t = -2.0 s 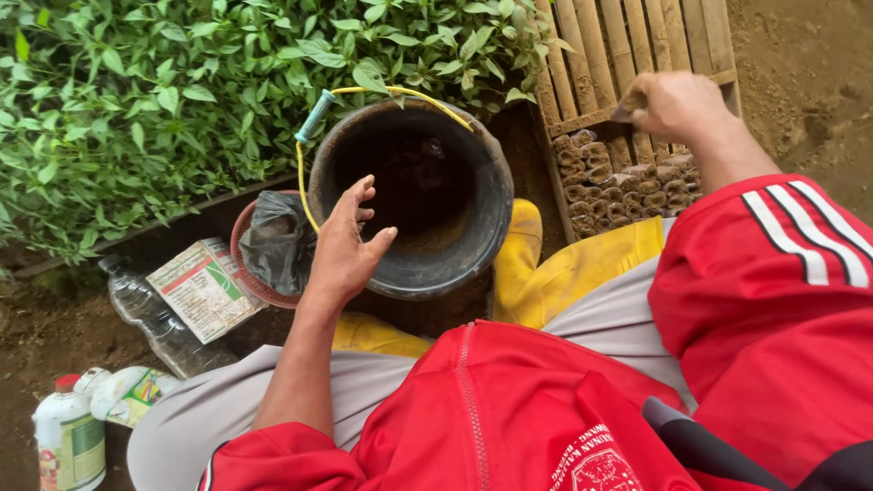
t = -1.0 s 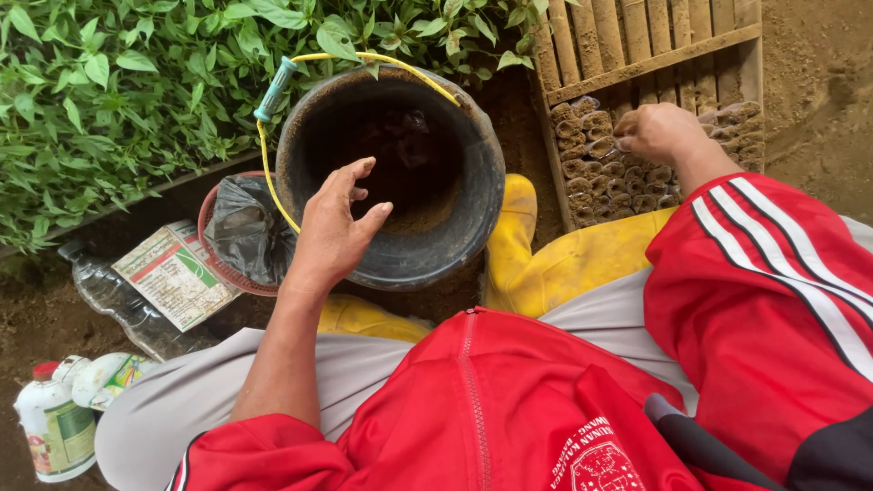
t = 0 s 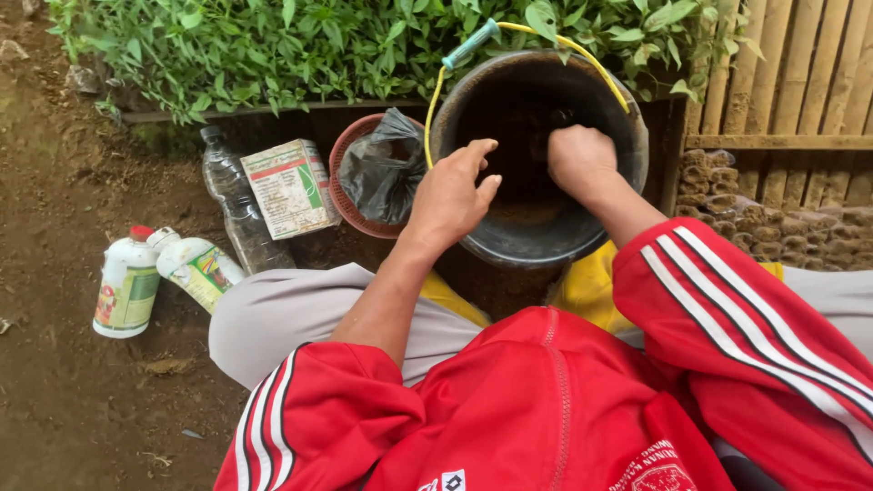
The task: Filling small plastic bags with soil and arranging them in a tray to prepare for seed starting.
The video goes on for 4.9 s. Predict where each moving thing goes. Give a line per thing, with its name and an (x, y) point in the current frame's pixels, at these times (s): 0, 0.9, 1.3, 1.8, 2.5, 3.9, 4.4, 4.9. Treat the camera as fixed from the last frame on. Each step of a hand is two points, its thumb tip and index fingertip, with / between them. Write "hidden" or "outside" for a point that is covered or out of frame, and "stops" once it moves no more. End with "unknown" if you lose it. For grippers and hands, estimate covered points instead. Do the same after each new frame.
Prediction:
small clear plastic seedling bag: hidden (533, 168) (532, 155) (523, 146) (526, 152) (495, 137) stops
left hand: (494, 183)/(491, 146) (515, 183)/(517, 146) (520, 166)/(515, 159) (524, 167)/(514, 150) (508, 175)/(530, 146) (482, 175)/(500, 140) stops
right hand: (561, 155)/(570, 161) (534, 166)/(541, 178) (552, 142)/(543, 143) (534, 153)/(539, 159) (529, 164)/(537, 162) (483, 171)/(484, 149) (495, 201)/(496, 195) (509, 216)/(522, 213)

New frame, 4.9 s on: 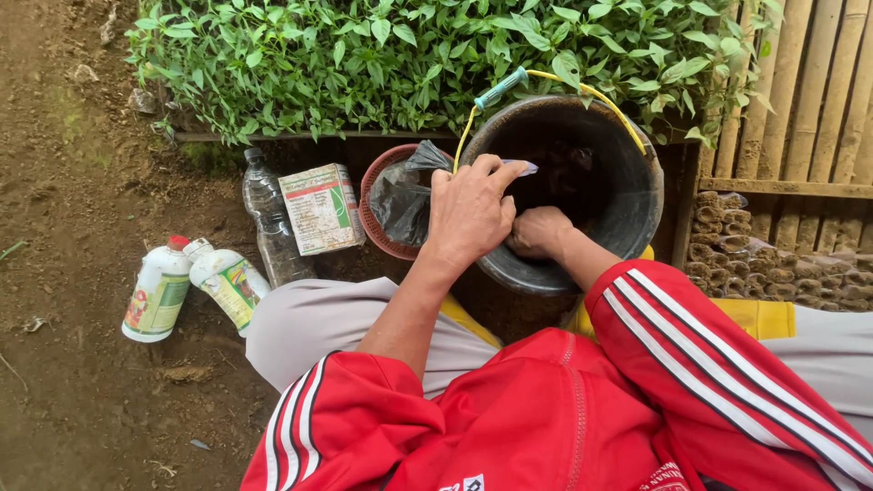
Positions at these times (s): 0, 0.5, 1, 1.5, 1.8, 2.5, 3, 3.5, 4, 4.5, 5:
small clear plastic seedling bag: (520, 168) (515, 164) (523, 175) (523, 174) (522, 174) (522, 172) (533, 172) (533, 183) (535, 180) (525, 168) (523, 175)
left hand: (508, 204)/(526, 168) (507, 204)/(526, 172) (507, 204)/(529, 175) (513, 206)/(528, 190) (514, 207)/(525, 195) (515, 205)/(531, 180) (510, 201)/(508, 158) (551, 212)/(548, 182) (551, 203)/(551, 172) (545, 191)/(543, 156) (546, 195)/(545, 160)
right hand: (523, 241)/(536, 238) (526, 197)/(521, 212) (605, 113)/(580, 132) (571, 98)/(557, 142) (561, 110)/(553, 155) (551, 192)/(538, 153) (533, 188)/(529, 169) (539, 199)/(521, 172) (588, 181)/(531, 176) (571, 177)/(562, 172) (528, 235)/(547, 230)

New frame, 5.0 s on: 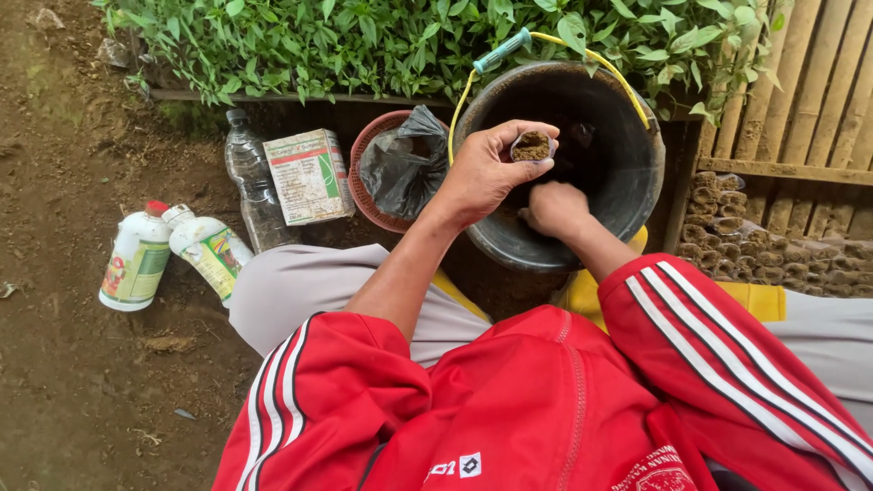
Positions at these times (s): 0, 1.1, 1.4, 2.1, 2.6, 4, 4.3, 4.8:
small clear plastic seedling bag: (531, 147) (541, 154) (537, 156) (532, 148) (539, 154) (540, 157) (540, 156) (543, 163)
left hand: (554, 168)/(554, 132) (547, 180)/(557, 152) (548, 179)/(554, 160) (553, 174)/(554, 141) (548, 177)/(553, 150) (560, 183)/(560, 149) (557, 186)/(561, 126) (529, 191)/(533, 112)
right hand: (527, 214)/(545, 210) (612, 43)/(602, 95) (591, 64)/(578, 115) (579, 130)/(523, 133) (528, 159)/(529, 146) (569, 163)/(531, 145) (586, 174)/(566, 113) (552, 179)/(563, 155)

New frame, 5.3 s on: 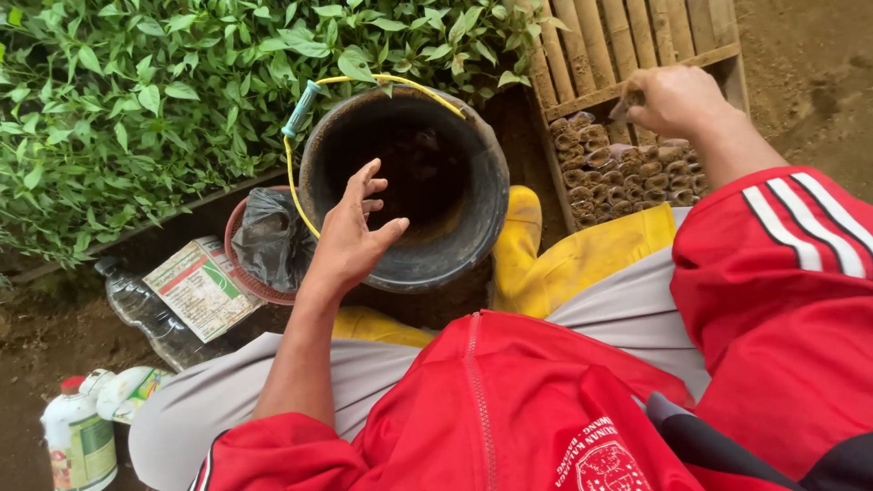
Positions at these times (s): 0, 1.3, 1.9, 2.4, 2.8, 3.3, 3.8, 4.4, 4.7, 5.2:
small clear plastic seedling bag: hidden hidden hidden hidden hidden (413, 181) (413, 192) (412, 186) (421, 192) (431, 183)
left hand: (400, 228)/(376, 166) (395, 231)/(384, 184) (391, 230)/(367, 187) (382, 207)/(360, 172) (392, 218)/(371, 184) (401, 207)/(389, 181) (410, 205)/(410, 199) (408, 195)/(413, 201) (414, 199)/(420, 204) (416, 200)/(408, 182)
right hand: (630, 112)/(636, 102) (627, 132)/(622, 136) (559, 92)/(529, 83) (499, 171)/(472, 156) (445, 173)/(436, 157) (441, 185)/(419, 179) (437, 185)/(419, 176) (417, 209)/(396, 173) (417, 213)/(402, 193) (425, 192)/(424, 183)

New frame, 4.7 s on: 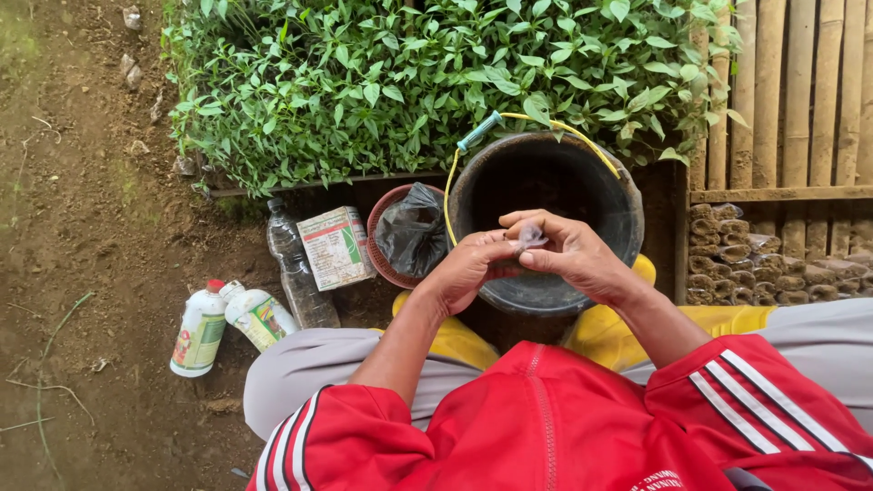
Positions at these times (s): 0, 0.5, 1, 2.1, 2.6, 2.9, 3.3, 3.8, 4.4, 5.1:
left hand: (522, 240)/(526, 246) (522, 240)/(520, 220) (518, 233)/(520, 225) (519, 241)/(532, 220) (524, 240)/(533, 222) (525, 243)/(532, 217) (530, 242)/(531, 231) (530, 247)/(535, 227) (525, 249)/(529, 217) (522, 251)/(523, 217)
right hand: (521, 255)/(513, 231) (533, 235)/(535, 226) (532, 239)/(528, 222) (533, 236)/(533, 229) (534, 234)/(534, 227) (534, 235)/(533, 228) (535, 237)/(532, 231) (533, 237)/(528, 231) (556, 214)/(547, 209) (539, 222)/(530, 216)

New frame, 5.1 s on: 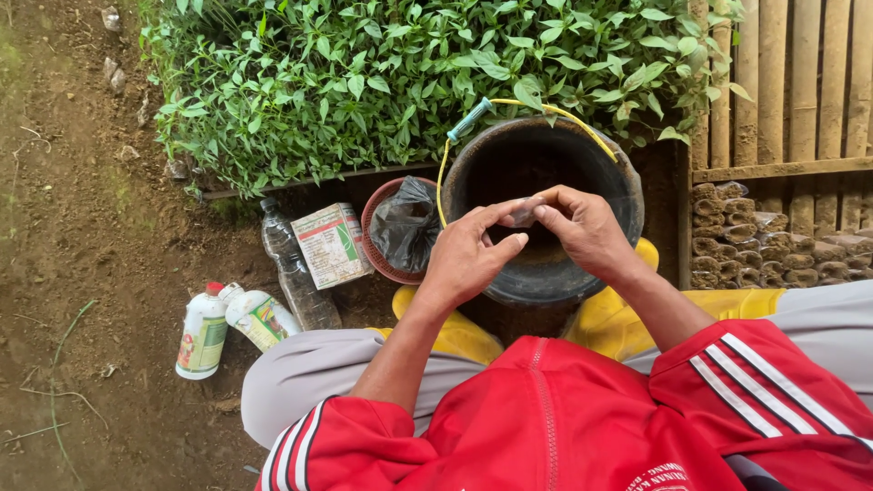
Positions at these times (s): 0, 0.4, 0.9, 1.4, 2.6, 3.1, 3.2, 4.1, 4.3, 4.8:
small clear plastic seedling bag: (521, 214) (525, 213) (511, 207) (499, 194) (501, 214) (498, 212) (497, 212) (503, 207) (504, 204) (503, 213)
left hand: (521, 243)/(520, 208) (518, 247)/(521, 213) (504, 239)/(511, 207) (496, 235)/(502, 199) (491, 237)/(504, 214) (494, 243)/(504, 227) (495, 244)/(503, 226) (496, 235)/(513, 202) (488, 239)/(480, 198) (519, 233)/(516, 195)
right hand: (537, 212)/(528, 206) (533, 209)/(525, 206) (523, 219)/(514, 206) (521, 240)/(521, 245) (544, 136)/(532, 171) (500, 161)/(510, 198) (501, 164)/(510, 200) (505, 224)/(501, 209) (504, 222)/(499, 203) (495, 230)/(490, 204)

